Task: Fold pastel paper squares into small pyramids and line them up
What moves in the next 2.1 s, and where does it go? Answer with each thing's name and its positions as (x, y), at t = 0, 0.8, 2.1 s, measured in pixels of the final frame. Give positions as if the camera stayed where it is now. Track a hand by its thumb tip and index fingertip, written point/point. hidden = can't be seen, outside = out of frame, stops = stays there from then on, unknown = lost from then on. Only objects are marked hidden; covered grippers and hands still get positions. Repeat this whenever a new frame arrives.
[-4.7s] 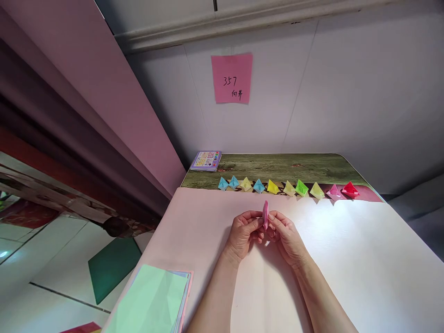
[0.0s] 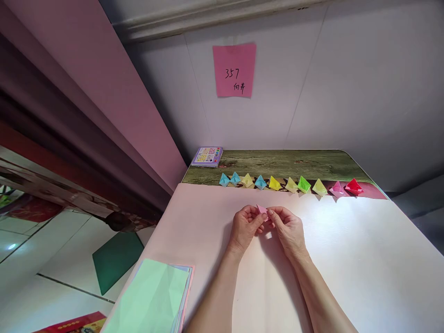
left hand: (267, 213)/(262, 216) (257, 209)/(257, 212) (264, 214)/(264, 212)

